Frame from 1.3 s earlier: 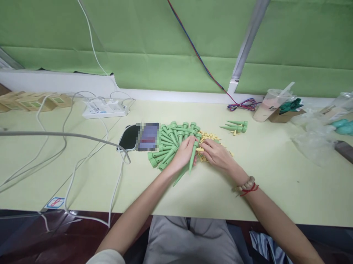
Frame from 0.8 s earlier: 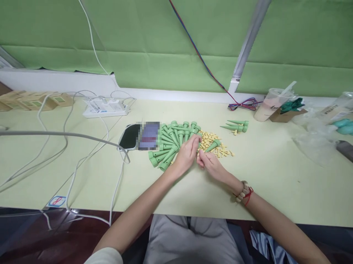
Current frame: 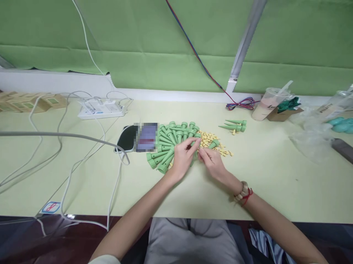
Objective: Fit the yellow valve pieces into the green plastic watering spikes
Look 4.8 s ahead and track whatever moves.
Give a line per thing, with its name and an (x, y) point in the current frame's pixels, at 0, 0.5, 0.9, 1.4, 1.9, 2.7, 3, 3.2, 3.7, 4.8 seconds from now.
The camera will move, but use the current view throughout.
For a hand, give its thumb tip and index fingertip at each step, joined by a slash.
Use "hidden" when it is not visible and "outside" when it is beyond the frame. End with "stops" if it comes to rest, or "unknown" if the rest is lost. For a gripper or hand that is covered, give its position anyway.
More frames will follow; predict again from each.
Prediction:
green plastic watering spike: (194, 145) (195, 147) (193, 156) (195, 150) (195, 147) (190, 158) (194, 149) (192, 149) (191, 158) (187, 152)
yellow valve piece: (199, 151) (202, 152) (198, 149) (196, 154) (196, 153) (195, 154) (198, 153) (200, 155) (197, 151) (192, 144)
left hand: (200, 141)/(201, 144) (202, 144)/(204, 145) (195, 136)/(199, 142) (190, 142)/(198, 147) (193, 138)/(199, 145) (195, 136)/(199, 143) (196, 140)/(200, 144) (197, 141)/(202, 146) (193, 136)/(199, 142) (186, 129)/(194, 136)
right hand: (200, 148)/(203, 160) (200, 146)/(207, 162) (200, 150)/(200, 157) (196, 152)/(201, 165) (197, 148)/(203, 163) (194, 156)/(198, 157) (197, 147)/(200, 162) (197, 148)/(205, 162) (199, 154)/(198, 157) (223, 135)/(218, 134)

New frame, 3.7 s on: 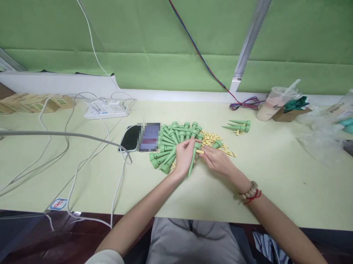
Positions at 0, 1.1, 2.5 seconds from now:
green plastic watering spike: (193, 158) (189, 152) (188, 149)
yellow valve piece: (200, 152) (194, 144) (195, 145)
left hand: (196, 136)/(201, 142) (188, 129)/(196, 137) (186, 130)/(194, 134)
right hand: (201, 154)/(200, 158) (226, 136)/(221, 134) (211, 139)/(211, 137)

